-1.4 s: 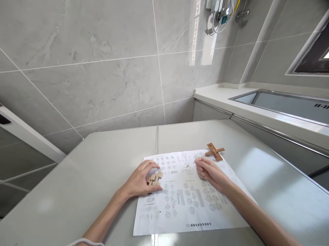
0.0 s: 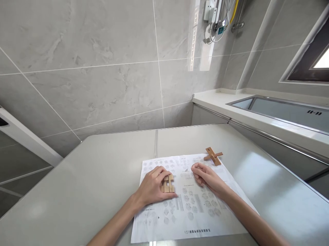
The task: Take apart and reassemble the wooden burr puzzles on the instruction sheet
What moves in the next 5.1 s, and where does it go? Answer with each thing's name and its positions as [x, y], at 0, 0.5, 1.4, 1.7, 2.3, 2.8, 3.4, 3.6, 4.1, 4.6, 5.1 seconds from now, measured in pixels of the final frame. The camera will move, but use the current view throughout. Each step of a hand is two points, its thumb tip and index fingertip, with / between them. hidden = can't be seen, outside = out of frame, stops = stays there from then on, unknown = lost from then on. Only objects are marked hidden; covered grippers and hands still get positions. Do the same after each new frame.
light notched wooden puzzle block: [162, 185] [176, 182] [175, 173] [178, 176] [177, 176] [177, 177] [173, 175] [174, 175] [169, 166] [169, 166] [171, 170]
light notched wooden puzzle block: [171, 183] [187, 182] [180, 172] [180, 175] [177, 173] [177, 172] [173, 169] [174, 170] [168, 162] [169, 162] [170, 165]
light notched wooden puzzle block: [166, 184] [181, 182] [183, 190] [183, 190] [183, 190] [183, 190] [183, 190] [183, 190] [183, 190] [181, 184] [181, 176]
left hand: [177, 198]/[172, 177] [189, 198]/[179, 175] [180, 185]/[176, 167] [183, 188]/[181, 169] [182, 188]/[180, 171] [182, 195]/[181, 174] [178, 190]/[177, 171] [178, 191]/[177, 172] [176, 177]/[171, 164] [175, 178]/[170, 164] [177, 182]/[174, 165]
right hand: [191, 166]/[195, 174] [186, 179]/[190, 182] [186, 180]/[179, 172] [188, 179]/[183, 175] [186, 178]/[182, 175] [186, 177]/[181, 174] [183, 175]/[176, 170] [184, 175]/[178, 172] [183, 171]/[181, 169] [180, 185]/[181, 184] [182, 174]/[177, 171]

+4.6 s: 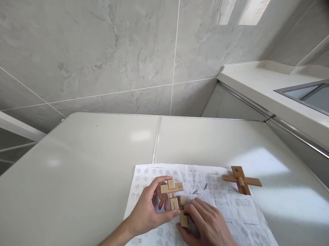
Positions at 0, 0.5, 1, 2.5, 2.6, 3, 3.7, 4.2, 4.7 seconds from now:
light notched wooden puzzle block: [173, 196] [174, 204] [178, 213] [182, 225] [184, 218] [206, 173] [215, 164] stops
light notched wooden puzzle block: [172, 188] [173, 194] [176, 203] [175, 223] [177, 213] [214, 176] [222, 166] [222, 163] [222, 163]
light notched wooden puzzle block: [184, 212] [188, 210] [188, 209] [189, 234] [190, 220] [205, 181] [215, 170] [215, 166] [215, 166]
left hand: [180, 215]/[172, 182] [181, 220]/[178, 187] [185, 234]/[184, 195] outside/[191, 215] outside/[187, 202] [176, 214]/[182, 195] [175, 210]/[181, 203] [161, 179]/[164, 181] [158, 175]/[160, 176]
right hand: [184, 218]/[186, 221] [190, 214]/[183, 203] [192, 214]/[185, 207] unknown

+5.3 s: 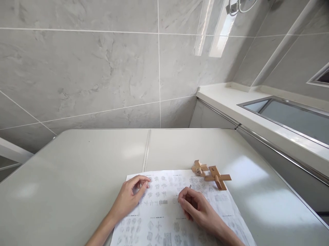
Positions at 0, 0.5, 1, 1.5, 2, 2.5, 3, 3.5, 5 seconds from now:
brown notched wooden slat marked 1: [225, 178] [225, 178] [225, 178] [225, 178] [225, 178] [225, 178] [225, 178] [225, 178] [184, 215]
brown slotted wooden slat marked 2: [217, 178] [217, 178] [217, 178] [217, 178] [217, 178] [217, 178] [217, 178] [215, 174] [189, 208]
brown notched wooden slat marked 3: [218, 182] [218, 182] [218, 182] [218, 182] [218, 182] [218, 182] [218, 182] hidden [185, 199]
left hand: [149, 182]/[150, 185] [149, 182]/[150, 185] [148, 182]/[150, 186] [149, 181]/[150, 186] [149, 182]/[151, 186] [150, 183]/[151, 187] [150, 183]/[151, 187] [150, 183]/[152, 187] [176, 233]/[174, 188]
right hand: [178, 196]/[182, 207] [178, 195]/[182, 206] [179, 192]/[182, 204] [178, 193]/[181, 205] [178, 193]/[181, 205] [182, 186]/[185, 198] [186, 183]/[186, 195] [214, 171]/[211, 190] [179, 214]/[184, 224]

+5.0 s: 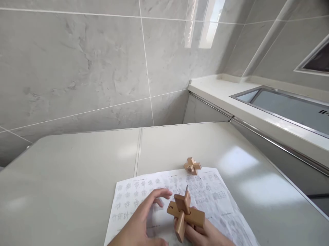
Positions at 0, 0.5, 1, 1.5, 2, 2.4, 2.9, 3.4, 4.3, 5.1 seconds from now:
brown notched wooden slat marked 1: [181, 224] [175, 213] [176, 215] [176, 212] [175, 216] [174, 223] [172, 224] [172, 221] [170, 218] [134, 192]
brown slotted wooden slat marked 2: [186, 214] [173, 202] [170, 207] [171, 204] [170, 208] [166, 213] [166, 210] [167, 206] [167, 205] [173, 212]
brown notched wooden slat marked 3: [181, 204] [170, 194] [176, 205] [174, 202] [176, 204] [178, 210] [171, 213] [171, 209] [164, 216] [167, 212]
left hand: outside/[168, 195] [186, 236]/[173, 181] [186, 236]/[173, 186] [184, 231]/[173, 184] [187, 239]/[173, 186] outside/[173, 194] outside/[173, 204] [184, 244]/[173, 198] [183, 243]/[173, 196] [139, 203]/[131, 175]

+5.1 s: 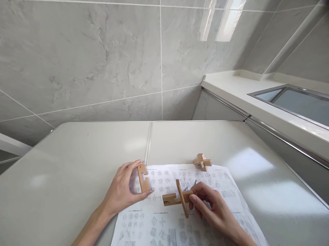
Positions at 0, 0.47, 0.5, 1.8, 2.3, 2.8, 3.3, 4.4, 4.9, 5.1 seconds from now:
brown notched wooden slat marked 1: [143, 178] [138, 177] [138, 177] [136, 175] stops
brown slotted wooden slat marked 2: [182, 199] [183, 198] [183, 198] [182, 219] [182, 223] [193, 221] [190, 215] [205, 204] [183, 189] [181, 189]
brown notched wooden slat marked 3: [176, 198] [176, 198] [177, 198] [174, 216] [175, 222] [176, 214] [174, 209] [166, 196] [164, 192] [165, 197]
left hand: [148, 188]/[141, 162] [141, 184]/[140, 162] [141, 184]/[141, 163] [172, 211]/[165, 227] [172, 211]/[166, 228] [169, 205]/[167, 222] [167, 200]/[166, 217] [158, 193]/[161, 207] [160, 198]/[153, 213] [163, 203]/[154, 217]
right hand: [190, 194]/[190, 203] [191, 193]/[190, 202] [191, 192]/[190, 202] [193, 229]/[179, 211] [198, 242]/[179, 211] [193, 214]/[188, 212] [191, 208]/[187, 208] [200, 201]/[194, 202] [186, 193]/[181, 196] [184, 195]/[181, 199]

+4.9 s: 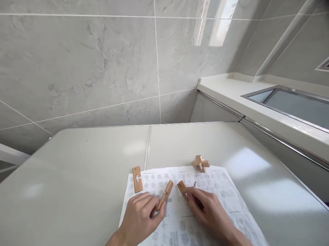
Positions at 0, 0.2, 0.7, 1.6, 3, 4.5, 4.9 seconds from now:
brown notched wooden slat marked 1: [137, 179] [137, 179] [137, 179] [140, 181] [160, 200] [131, 179] [125, 182]
brown slotted wooden slat marked 2: [184, 191] [182, 191] [181, 188] [180, 190] [174, 199] [144, 178] [139, 171]
brown notched wooden slat marked 3: [165, 195] [166, 200] [163, 196] [164, 198] [166, 202] [138, 184] [132, 176]
left hand: [161, 201]/[155, 216] [164, 206]/[157, 220] [162, 201]/[152, 215] [149, 184]/[145, 167] [172, 224]/[174, 187] [147, 183]/[145, 172] [156, 193]/[158, 185]
right hand: [186, 195]/[182, 198] [185, 197]/[182, 201] [186, 198]/[181, 199] [187, 199]/[180, 200] [184, 210]/[176, 202] [185, 209]/[175, 203] [185, 207]/[176, 200]

